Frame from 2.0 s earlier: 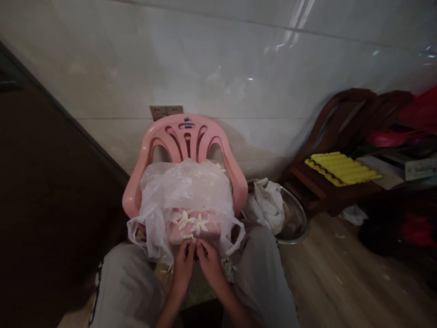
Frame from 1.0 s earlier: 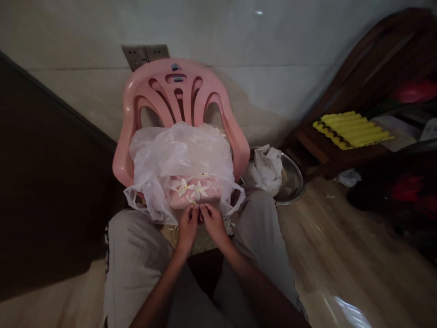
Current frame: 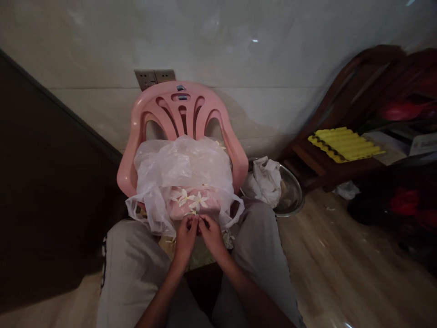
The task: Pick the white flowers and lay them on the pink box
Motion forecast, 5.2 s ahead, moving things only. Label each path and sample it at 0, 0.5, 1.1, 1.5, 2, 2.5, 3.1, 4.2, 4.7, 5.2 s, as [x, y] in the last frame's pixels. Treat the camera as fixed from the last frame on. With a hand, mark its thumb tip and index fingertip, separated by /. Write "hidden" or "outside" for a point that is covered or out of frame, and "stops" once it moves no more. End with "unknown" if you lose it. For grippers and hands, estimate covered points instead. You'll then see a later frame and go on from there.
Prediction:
left hand: [198, 217]/[199, 219] [198, 217]/[198, 219] [198, 219]/[198, 222] [198, 219]/[199, 221] [199, 218]/[200, 222] [200, 220]/[202, 224] [198, 224]/[201, 227] [199, 227]/[202, 228] [200, 228]/[203, 228] [198, 231]/[202, 230]
right hand: [198, 218]/[194, 220] [198, 217]/[194, 220] [198, 218]/[195, 221] [198, 218]/[195, 221] [201, 218]/[197, 222] [202, 219]/[198, 223] [201, 222]/[198, 227] [200, 222]/[196, 227] stops

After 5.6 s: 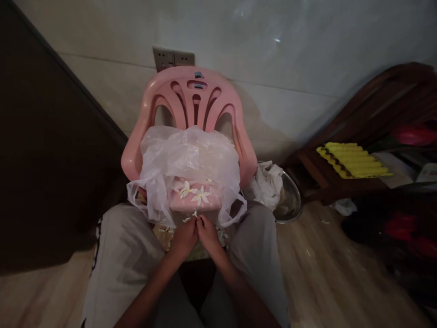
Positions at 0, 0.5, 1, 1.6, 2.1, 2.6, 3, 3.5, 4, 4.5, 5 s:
small white flower: [195, 214] [195, 214] [194, 217] [194, 225] [194, 227] [194, 228] [194, 229] [193, 231] [193, 228] hidden hidden
left hand: [196, 224]/[199, 225] [197, 225]/[199, 225] [195, 231]/[197, 228] [195, 238]/[197, 234] [194, 240]/[196, 236] [194, 240]/[196, 237] [195, 242]/[196, 239] [196, 242]/[197, 240] [195, 242]/[196, 238] [199, 225]/[201, 222] [204, 218]/[207, 211]
right hand: [198, 219]/[194, 224] [198, 218]/[195, 225] [198, 224]/[194, 229] [199, 231]/[193, 231] [199, 233]/[192, 231] [199, 233]/[193, 233] [199, 234]/[195, 234] [200, 234]/[195, 234] [199, 234]/[193, 233] [200, 219]/[196, 220] [204, 212]/[202, 209]

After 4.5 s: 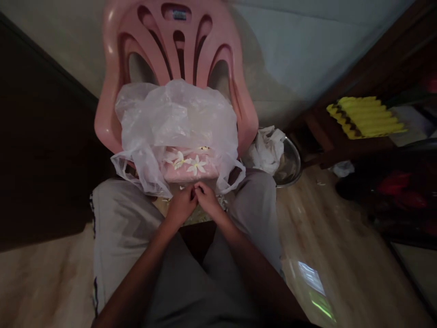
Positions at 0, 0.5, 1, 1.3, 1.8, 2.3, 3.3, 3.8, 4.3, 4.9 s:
small white flower: hidden hidden hidden hidden [197, 182] [196, 184] [193, 189] [194, 189] [195, 182] [194, 190]
left hand: [196, 195]/[197, 192] [199, 187]/[202, 181] [198, 185]/[202, 189] [199, 186]/[200, 194] [200, 184]/[200, 192] [200, 183]/[201, 189] [193, 181]/[198, 181] [193, 182]/[193, 193] [190, 178]/[192, 185] [190, 180]/[191, 182]
right hand: [196, 189]/[192, 191] [199, 182]/[197, 179] [199, 179]/[198, 184] [199, 179]/[199, 183] [200, 176]/[200, 184] [198, 177]/[199, 182] [195, 187]/[195, 193] [195, 185]/[192, 184] [199, 181]/[197, 183] [194, 185]/[190, 184]

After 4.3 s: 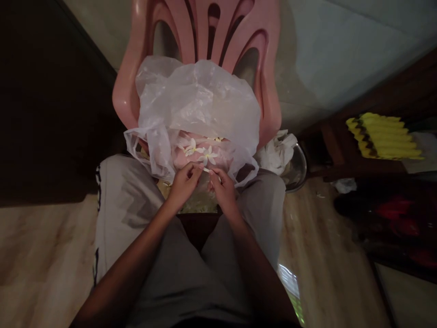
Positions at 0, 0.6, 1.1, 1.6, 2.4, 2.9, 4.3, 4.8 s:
small white flower: [207, 171] [204, 180] [205, 176] [206, 181] [206, 180] [205, 181] [204, 183] [203, 187]
right hand: [211, 172]/[208, 173] [206, 174]/[200, 173] [207, 173]/[203, 171] [207, 172]/[203, 177] [207, 171]/[202, 179] [206, 171]/[202, 178] [206, 173]/[202, 179] [203, 176]/[200, 182]

